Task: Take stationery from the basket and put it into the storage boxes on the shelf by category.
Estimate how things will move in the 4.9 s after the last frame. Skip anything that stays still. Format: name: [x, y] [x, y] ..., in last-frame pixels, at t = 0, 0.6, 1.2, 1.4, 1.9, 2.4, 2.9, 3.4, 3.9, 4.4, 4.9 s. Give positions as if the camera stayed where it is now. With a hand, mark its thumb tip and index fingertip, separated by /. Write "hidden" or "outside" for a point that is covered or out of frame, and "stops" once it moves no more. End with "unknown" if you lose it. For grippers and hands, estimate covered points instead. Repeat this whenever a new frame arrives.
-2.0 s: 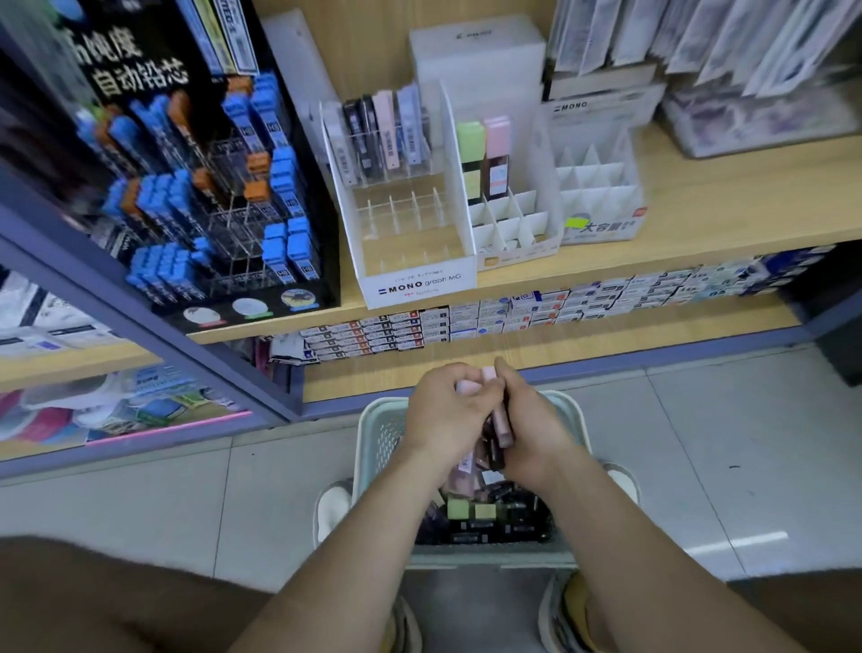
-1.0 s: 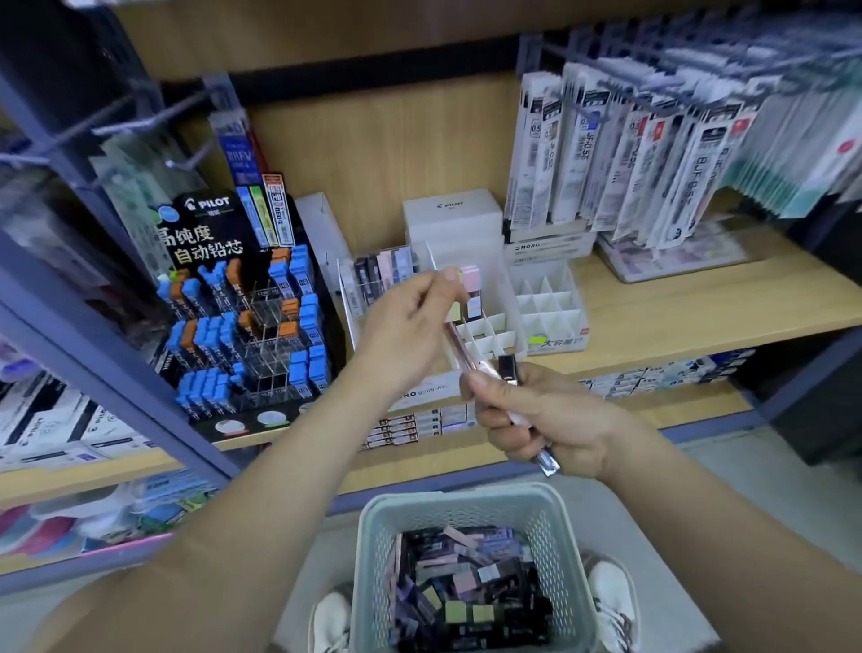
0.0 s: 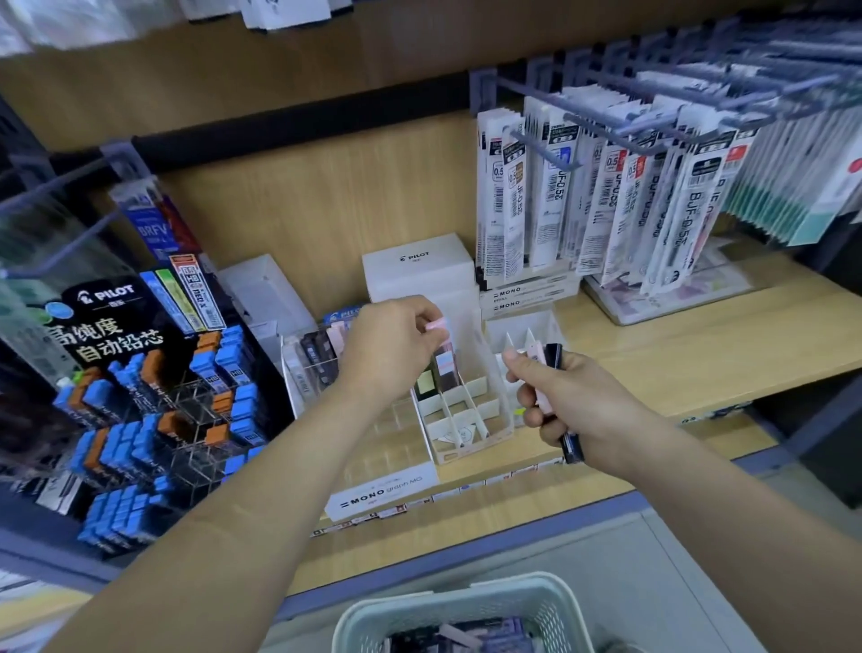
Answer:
translucent grey lead case: hidden hidden [449, 382] [429, 365] [351, 395] [268, 351] [270, 347] [263, 353] [296, 407] hidden hidden
pale pink lead case: [539, 381] [528, 392] [498, 398] [481, 396] [428, 412] [426, 384] [399, 385] [389, 392] [388, 394] [370, 401] [346, 397]
black lead case: [554, 361] [534, 361] [495, 367] [485, 372] [429, 386] [439, 382] [415, 383] [403, 388] [403, 390] [387, 393] [384, 383]
black lead case: [570, 442] [558, 445] [526, 457] [516, 458] [473, 467] [454, 434] [449, 437] [441, 447] [441, 448] [431, 455] [415, 447]
left hand: [441, 325]/[438, 316] [444, 338]/[435, 325] [423, 372]/[439, 304] [420, 379]/[438, 303] [348, 374]/[347, 355] [264, 317]/[262, 306] [268, 321]/[282, 304] [264, 335]/[276, 319] [309, 387]/[313, 374] [347, 363]/[354, 373] [350, 415]/[357, 360]
right hand: [502, 350]/[511, 378] [499, 344]/[507, 370] [443, 366]/[459, 382] [427, 389]/[447, 393] [379, 410]/[391, 412] [397, 355]/[386, 360] [382, 373]/[371, 366] [366, 379]/[367, 382] [368, 384]/[368, 385] [353, 390]/[349, 382] [346, 375]/[358, 386]

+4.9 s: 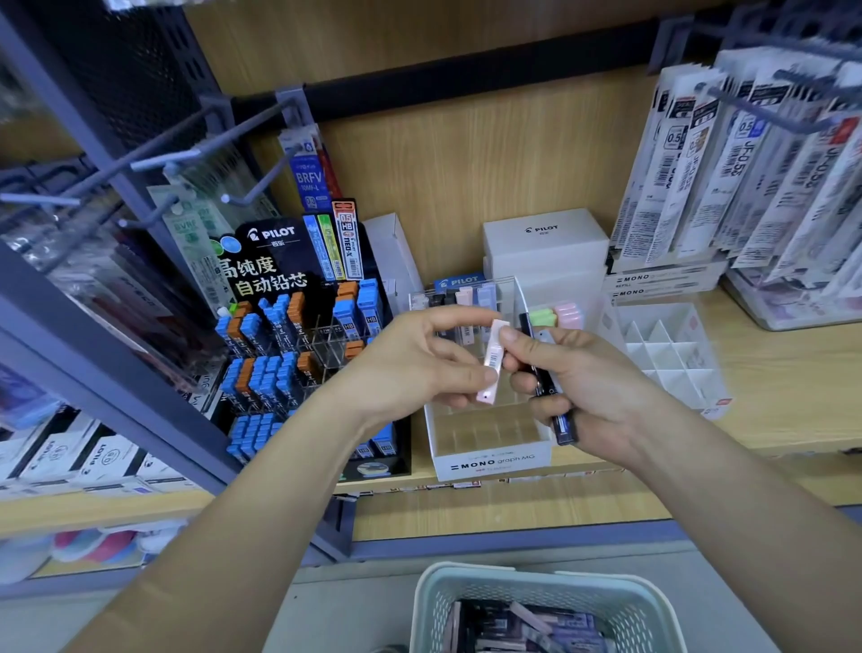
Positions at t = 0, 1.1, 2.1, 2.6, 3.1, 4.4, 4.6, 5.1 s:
pale pink lead case: [493, 361] [472, 318] stops
black lead case: [533, 353] [547, 354] [438, 307] [444, 323] [447, 328] [438, 316] [430, 285] [438, 312]
black lead case: [562, 423] [584, 420] [596, 400] [599, 412] [604, 417] [578, 424] stops
pale blue lead case: hidden [570, 376] [575, 345] [573, 347] [575, 353] [547, 371] [545, 369] [543, 365]
left hand: [494, 379]/[503, 326] [472, 300]/[477, 284] [438, 280]/[435, 269] [452, 290]/[445, 288] [453, 301]/[451, 290] [426, 279]/[448, 263] [411, 257]/[432, 243] [436, 281]/[450, 275]
right hand: [496, 338]/[501, 352] [535, 327]/[505, 336] [553, 327]/[534, 323] [545, 321]/[527, 331] [543, 325]/[529, 338] [515, 344]/[495, 348] [514, 341]/[492, 347] [512, 330]/[492, 346]

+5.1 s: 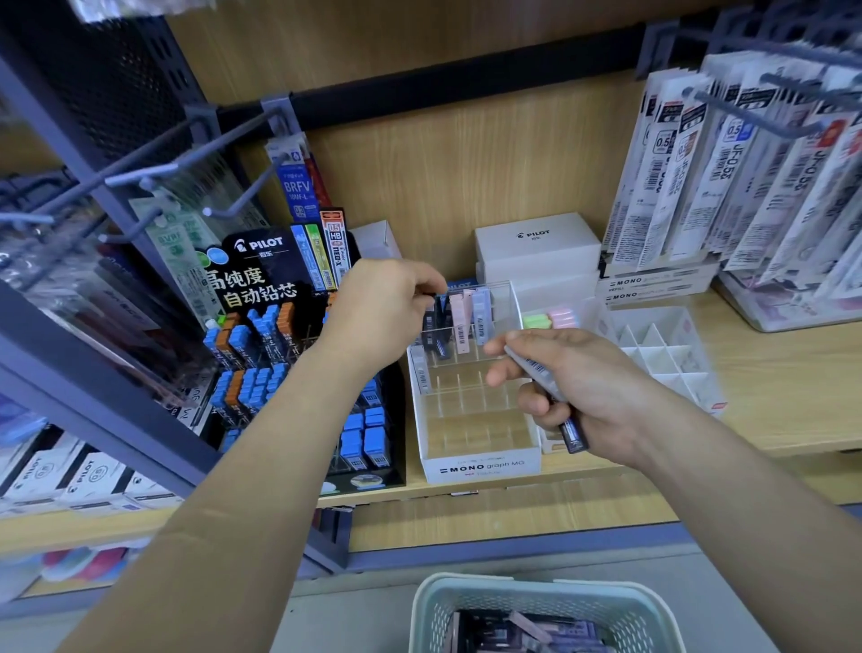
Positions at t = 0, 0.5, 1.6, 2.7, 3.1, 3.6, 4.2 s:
black lead case: [571, 431] [568, 387] hidden [575, 404] [632, 326] [575, 361] [519, 421]
pale blue lead case: [536, 373] [533, 346] hidden [545, 337] [632, 324] [664, 392] [613, 443]
left hand: [427, 290]/[442, 283] [421, 296]/[434, 293] [438, 301]/[443, 282] [532, 298]/[544, 309] [637, 374]/[574, 368] [575, 390]/[563, 371] [518, 400]/[511, 360]
right hand: [505, 339]/[484, 354] [507, 314]/[491, 320] [440, 295]/[457, 296] [533, 244]/[477, 293] [632, 261]/[591, 278] [589, 318]/[567, 329] [555, 366]/[535, 408]

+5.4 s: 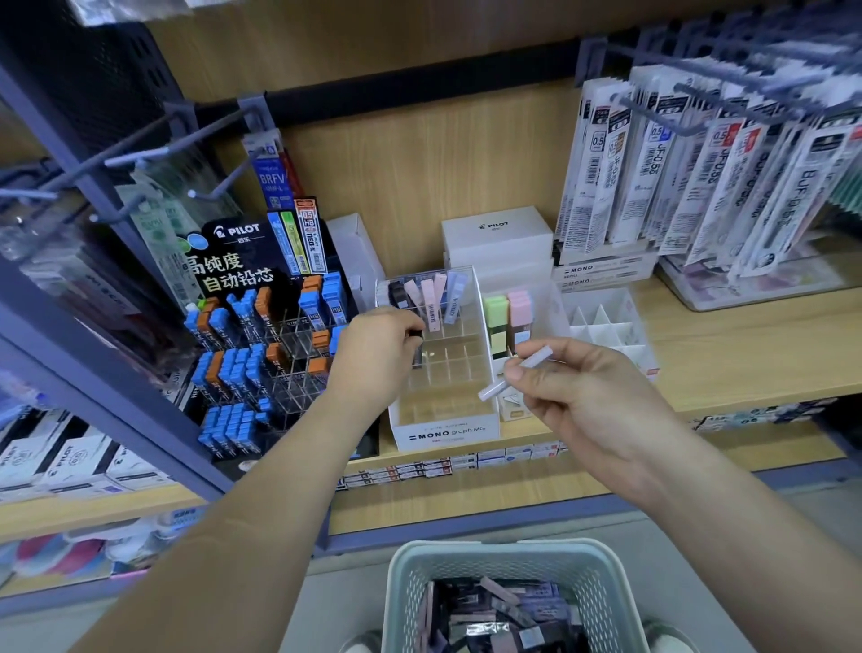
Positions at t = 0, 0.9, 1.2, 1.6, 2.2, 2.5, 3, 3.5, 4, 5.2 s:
pale blue lead case: [516, 373] [472, 388] [403, 301] [450, 296] [452, 307] [452, 296] stops
bunch of purple lead cases: hidden hidden hidden hidden hidden hidden hidden hidden [534, 601] [512, 632]
left hand: [414, 330]/[419, 319] [471, 355]/[471, 351] [383, 271]/[385, 265] [454, 258]/[453, 260] [459, 279]/[458, 276] [447, 275]/[446, 273] [389, 330]/[392, 322] [425, 360]/[438, 354] [478, 647]/[472, 576] [476, 611]/[480, 605]
right hand: [501, 376]/[508, 353] [450, 376]/[458, 368] [493, 367]/[483, 356] [502, 357]/[486, 346] [535, 370]/[517, 363] [533, 368]/[515, 361] [517, 385]/[498, 382] [556, 479]/[546, 486] [544, 616]/[541, 586] [511, 608]/[506, 600]

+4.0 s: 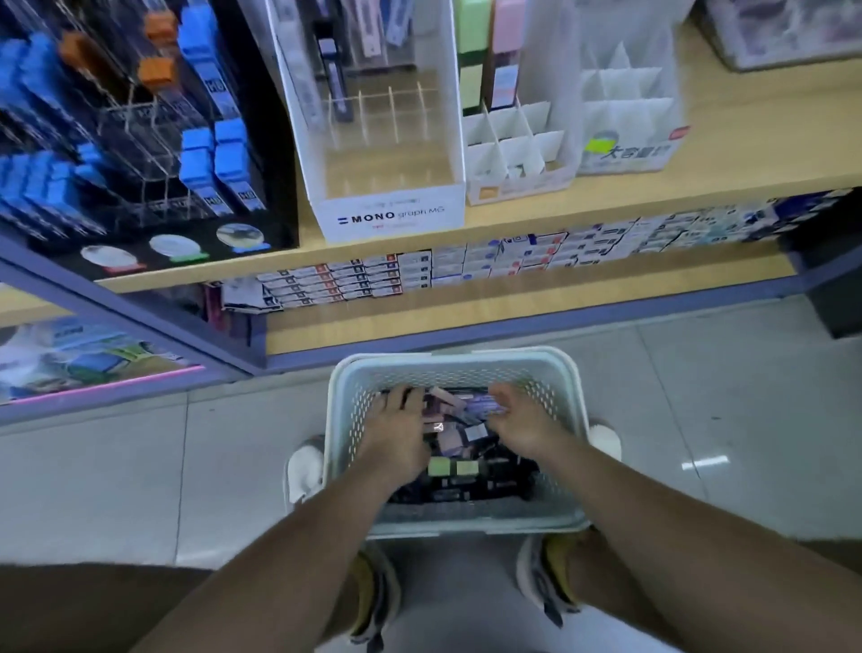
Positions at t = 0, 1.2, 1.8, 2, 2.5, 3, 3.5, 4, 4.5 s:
translucent grey lead case: hidden [418, 412] [412, 391] [424, 383] [396, 315] [416, 151] outside outside outside
black lead case: hidden hidden hidden hidden [390, 374] [396, 238] [326, 73] [271, 24] outside
pale pink lead case: hidden [450, 405] [456, 387] [458, 396] [430, 342] [475, 225] outside outside [402, 57]
pale pink lead case: hidden hidden hidden hidden [417, 314] [433, 183] outside outside [438, 75]
bunch of purple lead cases: [482, 404] [458, 430] [486, 418] [488, 422] [512, 377] [474, 238] outside outside [444, 11]
left hand: [425, 443]/[421, 385] [424, 415]/[428, 410] [409, 398]/[420, 380] [422, 390]/[436, 372] [393, 330]/[413, 304] [452, 153]/[489, 123] outside outside outside
right hand: [491, 415]/[490, 391] [459, 411]/[455, 405] [468, 408]/[463, 408] [471, 415]/[465, 417] [494, 349]/[474, 371] [477, 65]/[423, 181] outside outside outside/[369, 7]

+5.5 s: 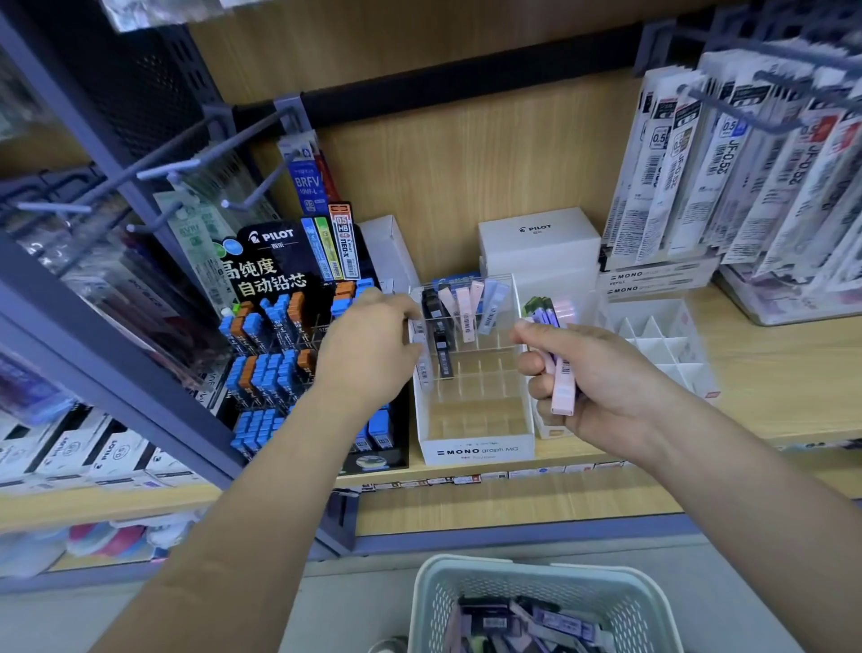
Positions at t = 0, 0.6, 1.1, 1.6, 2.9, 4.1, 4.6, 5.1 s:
black lead case: hidden [452, 328] [470, 376] [444, 349] hidden hidden hidden [445, 326]
pale pink lead case: [563, 386] [520, 409] [534, 402] [555, 422] [509, 332] [471, 299] [470, 308] [469, 316]
pale pink lead case: [543, 355] [497, 361] [507, 334] [532, 364] [529, 343] [564, 317] [519, 310] [446, 278]
bunch of purple lead cases: [544, 322] [505, 338] [518, 327] [543, 359] [545, 336] [587, 318] [575, 313] [578, 322]
left hand: [412, 337]/[416, 315] [431, 306]/[454, 311] [483, 367]/[487, 328] [441, 337]/[442, 324] [493, 333]/[472, 324] [472, 292]/[471, 279] [526, 279]/[528, 291] [437, 276]/[444, 261]
right hand: [507, 327]/[509, 335] [460, 349]/[459, 346] [474, 328]/[487, 341] [507, 368]/[510, 372] [537, 261]/[508, 322] [553, 318]/[535, 309] [519, 315]/[542, 310] [552, 305]/[548, 308]

